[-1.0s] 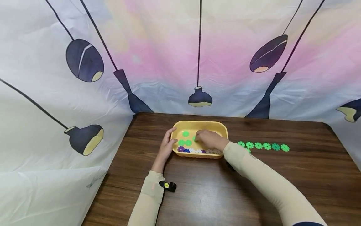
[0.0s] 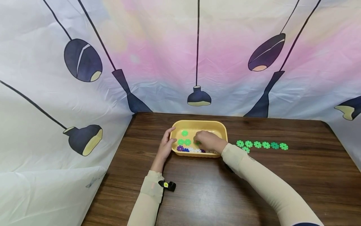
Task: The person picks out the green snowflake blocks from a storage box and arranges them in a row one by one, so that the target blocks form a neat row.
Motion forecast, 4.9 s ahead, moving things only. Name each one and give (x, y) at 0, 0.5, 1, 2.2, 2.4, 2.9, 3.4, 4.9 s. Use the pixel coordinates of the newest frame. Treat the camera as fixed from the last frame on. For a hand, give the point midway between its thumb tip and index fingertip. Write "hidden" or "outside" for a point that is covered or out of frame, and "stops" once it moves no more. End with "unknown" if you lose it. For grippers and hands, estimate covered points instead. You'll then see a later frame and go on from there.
green snowflake block: (198, 142) (199, 143) (201, 142) (220, 136) (222, 136) (229, 136) (234, 140) (255, 150)
right hand: (195, 146) (192, 145) (194, 145) (212, 139) (214, 138) (221, 138) (226, 142) (247, 153)

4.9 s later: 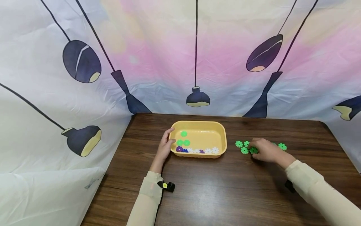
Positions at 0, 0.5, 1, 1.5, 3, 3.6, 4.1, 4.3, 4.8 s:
right hand: (246, 153) (245, 153) (242, 145) (228, 135) (192, 135) (183, 140) (181, 143) (180, 144) (183, 147)

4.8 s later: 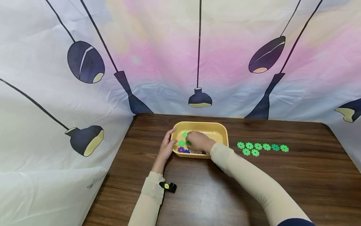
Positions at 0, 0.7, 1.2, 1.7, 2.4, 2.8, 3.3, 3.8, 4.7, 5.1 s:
green snowflake block: (188, 143) (188, 144) (192, 143) (198, 142) (212, 137) (218, 136) (227, 134) (236, 136) (256, 143) (261, 148)
right hand: (184, 147) (183, 147) (185, 146) (191, 145) (204, 141) (210, 139) (219, 136) (228, 138) (249, 144) (252, 149)

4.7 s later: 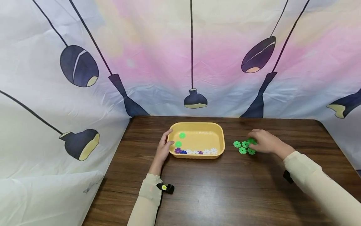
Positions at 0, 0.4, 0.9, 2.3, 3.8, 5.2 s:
green snowflake block: (252, 141) (256, 146) (260, 150) hidden (260, 151) (260, 151)
green snowflake block: (178, 144) (178, 144) (178, 144) (178, 144) (178, 144) (186, 144)
right hand: (244, 143) (248, 148) (251, 151) (244, 144) (194, 137) (184, 146)

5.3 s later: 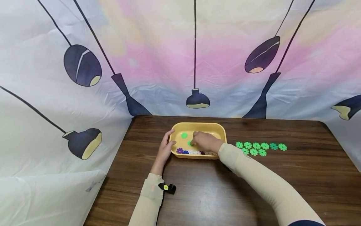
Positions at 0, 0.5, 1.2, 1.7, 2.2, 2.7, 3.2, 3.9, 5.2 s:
green snowflake block: (191, 143) (197, 144) (197, 144) (200, 144) (205, 143) (212, 140) (223, 137) (238, 137) (263, 146)
right hand: (188, 146) (194, 147) (191, 147) (193, 147) (198, 147) (204, 144) (215, 140) (230, 140) (255, 148)

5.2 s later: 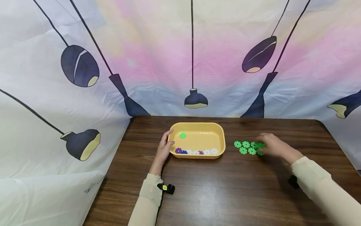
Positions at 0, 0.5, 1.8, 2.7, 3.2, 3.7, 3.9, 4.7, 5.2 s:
green snowflake block: (261, 145) (266, 149) (270, 152) stops
green snowflake block: (183, 136) (183, 136) (183, 136) (183, 136) (183, 136) (183, 136) (182, 136) (186, 139) (188, 141)
right hand: (253, 148) (258, 152) (252, 146) (209, 134) (192, 136) (181, 140) (179, 140) (182, 145) (182, 144)

